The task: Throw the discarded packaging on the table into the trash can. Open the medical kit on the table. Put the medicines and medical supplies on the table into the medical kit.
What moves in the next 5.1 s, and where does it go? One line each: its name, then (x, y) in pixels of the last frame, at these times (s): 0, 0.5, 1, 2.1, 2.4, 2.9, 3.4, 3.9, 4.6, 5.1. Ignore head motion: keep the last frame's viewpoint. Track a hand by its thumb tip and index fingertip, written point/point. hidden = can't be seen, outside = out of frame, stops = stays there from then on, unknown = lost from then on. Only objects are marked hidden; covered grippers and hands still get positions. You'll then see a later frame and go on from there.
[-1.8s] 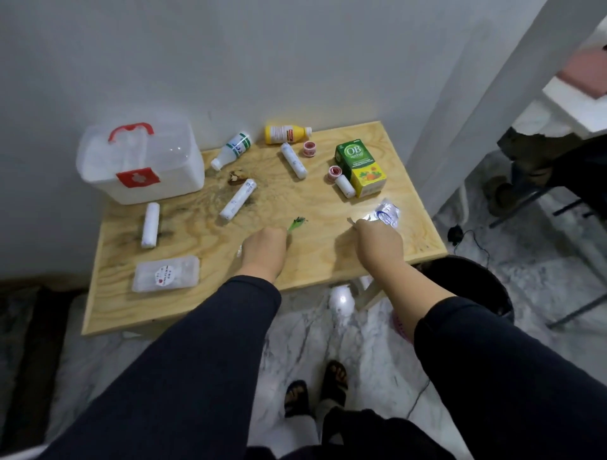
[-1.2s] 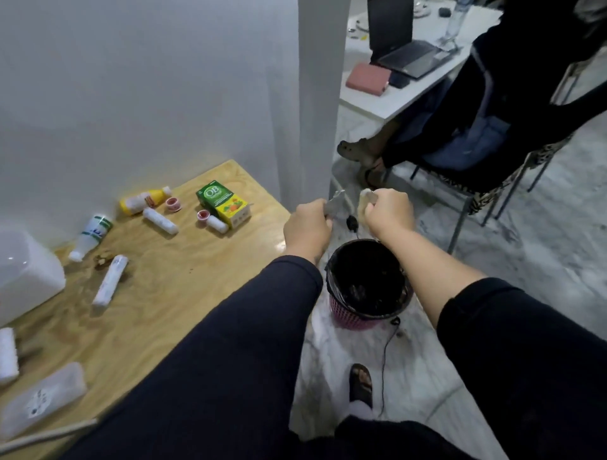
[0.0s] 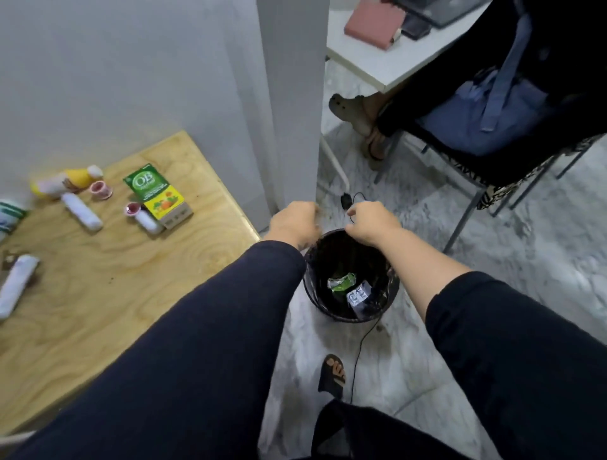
left hand: (317, 222)/(317, 209) (59, 289)/(77, 259) outside outside outside outside outside outside outside (51, 241)/(72, 217)
right hand: (348, 224)/(350, 219) (126, 270)/(146, 249) outside outside outside outside outside outside outside/(37, 235) (145, 218)/(173, 201)

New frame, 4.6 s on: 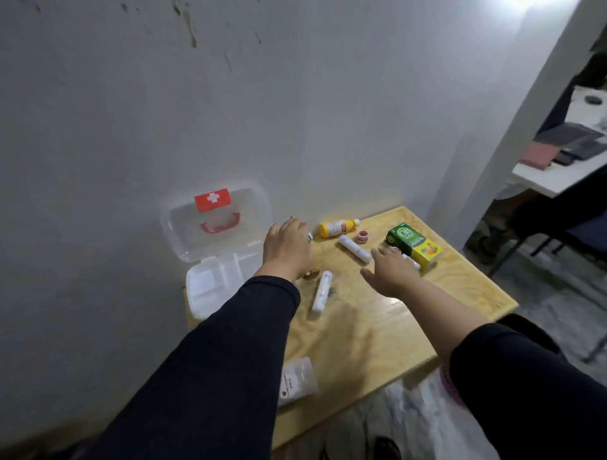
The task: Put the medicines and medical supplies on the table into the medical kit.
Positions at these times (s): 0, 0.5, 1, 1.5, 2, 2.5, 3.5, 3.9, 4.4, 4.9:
green and yellow medicine box: (414, 245) (408, 242) (407, 237) (334, 219) (258, 261) (247, 274) (246, 285) stops
clear plastic case with sticker: (296, 381) (296, 381) (296, 381) (296, 381) (296, 381) (296, 381) (296, 381) (281, 384) (284, 304) (254, 269)
left hand: (304, 241)/(306, 224) (377, 260)/(375, 248) (384, 261)/(379, 251) (317, 251)/(310, 242) (240, 289)/(207, 272) (236, 296)/(211, 286) stops
right hand: (359, 268)/(372, 254) (421, 257)/(432, 249) (423, 251)/(428, 239) (356, 230)/(353, 201) (264, 264)/(268, 235) (253, 274)/(251, 258) (276, 356)/(273, 325) (293, 400)/(289, 365) (295, 320)/(294, 285) (265, 269)/(273, 256)

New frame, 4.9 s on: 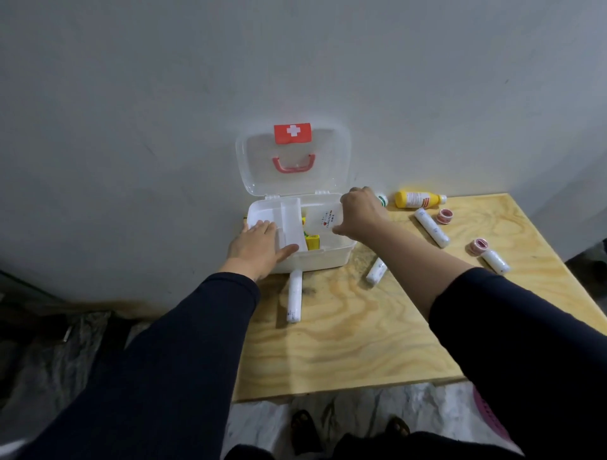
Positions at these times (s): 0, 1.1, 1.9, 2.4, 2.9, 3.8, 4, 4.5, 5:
clear plastic case with sticker: (324, 219) (310, 222) stops
white bottle with green label: (381, 200) (381, 200) (379, 200) (365, 174) (327, 205) (325, 214) stops
yellow bottle with white cap: (419, 199) (419, 199) (419, 199) (419, 199) (419, 199) (419, 199) (419, 199) (419, 198) (427, 188)
left hand: (296, 244)/(272, 226) (298, 240)/(272, 226) (302, 231)/(284, 206) (303, 230)/(285, 204) (301, 230)/(283, 205) (363, 174)/(355, 167) (399, 193)/(387, 187) (410, 215)/(396, 219) (411, 205)/(402, 202)
right hand: (334, 223)/(346, 212) (318, 211)/(318, 195) (364, 221)/(347, 211) (361, 172)/(365, 158) (327, 185)/(330, 182) (396, 186)/(390, 178) (438, 193)/(428, 186) (448, 205)/(432, 195) (434, 182)/(429, 178)

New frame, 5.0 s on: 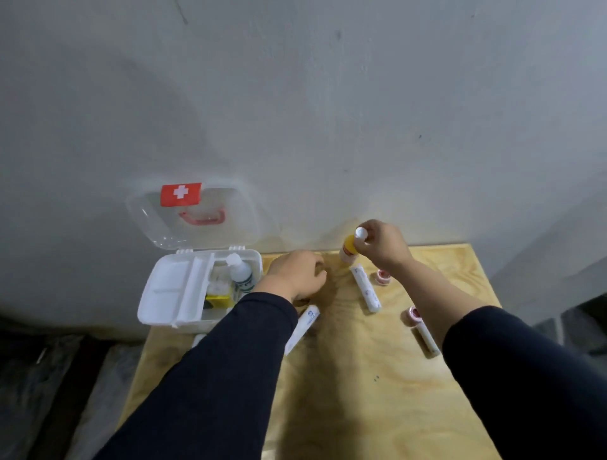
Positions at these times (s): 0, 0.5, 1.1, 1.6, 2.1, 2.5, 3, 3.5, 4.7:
yellow bottle with white cap: (352, 246) (271, 253) (240, 290) stops
long white bandage roll: (366, 288) (366, 288) (366, 288) (366, 288) (348, 287) (321, 316) (295, 292) (263, 262) hidden
long white bandage roll: (303, 327) (303, 327) (303, 327) (303, 327) (303, 327) (303, 327) (300, 308) (253, 260) (217, 305)
left hand: (326, 269)/(324, 260) (242, 280)/(244, 279) (213, 307)/(202, 281) (213, 306)/(202, 277) (212, 307)/(202, 279) (211, 307)/(202, 278) (211, 307)/(202, 278) (190, 312)/(185, 288) (191, 281)/(199, 257)
right hand: (359, 240)/(358, 233) (265, 231)/(275, 217) (244, 286)/(239, 267) (326, 284)/(328, 271) (346, 304)/(343, 297) (292, 330)/(310, 327) (296, 327)/(306, 297) (236, 278)/(262, 249) (220, 288)/(224, 261)

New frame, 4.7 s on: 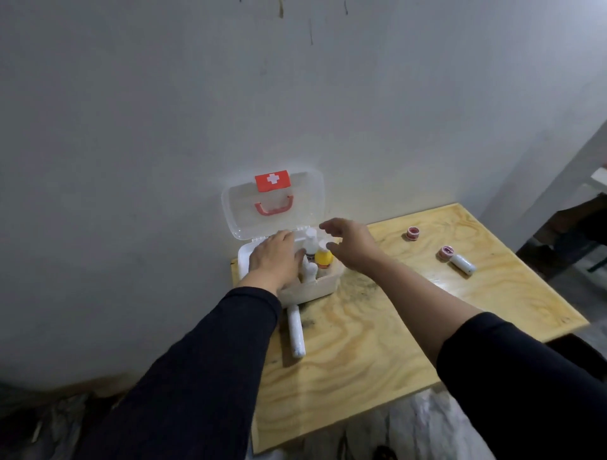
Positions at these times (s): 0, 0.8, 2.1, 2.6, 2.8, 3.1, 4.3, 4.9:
long white bandage roll: (296, 331) (296, 331) (299, 330) (295, 327) (298, 292) (280, 264) hidden (283, 263)
short white bandage roll: (462, 264) (464, 258) hidden (292, 308) (289, 268) hidden hidden hidden
left hand: (302, 245)/(294, 230) (425, 256)/(416, 249) (266, 288)/(246, 263) (260, 286)/(237, 267) (259, 286)/(238, 267) (258, 285)/(240, 267) (363, 253)/(362, 241) (415, 246)/(407, 243)
right hand: (331, 243)/(323, 225) (468, 254)/(470, 256) (297, 316)/(302, 311) (287, 310)/(292, 316) (285, 275)/(293, 275) (282, 254)/(284, 250) (395, 249)/(389, 238) (443, 243)/(432, 232)

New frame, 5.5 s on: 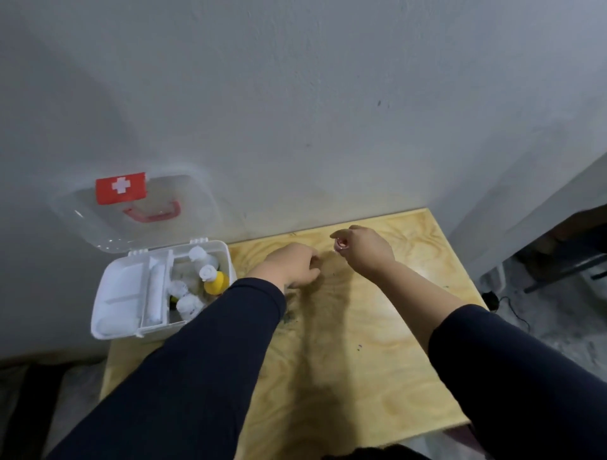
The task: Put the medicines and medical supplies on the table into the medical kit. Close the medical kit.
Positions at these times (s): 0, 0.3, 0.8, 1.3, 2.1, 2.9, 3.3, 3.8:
white medical kit with clear lid and red handle: (156, 264) (156, 264) (156, 264) (156, 264) (153, 269) (153, 304) (159, 288) (161, 274)
small red and white tape roll: (340, 244) (274, 226) (118, 267) (115, 271) (108, 268) stops
left hand: (317, 268)/(318, 258) (252, 249)/(257, 236) (134, 299)/(115, 266) (134, 319)/(119, 274) (126, 337)/(114, 281) (129, 323)/(110, 283) (141, 315)/(111, 266) (147, 297)/(119, 251)
right hand: (341, 244)/(331, 236) (266, 227)/(268, 214) (106, 271)/(122, 259) (107, 275)/(120, 257) (141, 201)/(125, 172) (167, 341)/(166, 314) (177, 309)/(184, 264) (171, 297)/(185, 254)

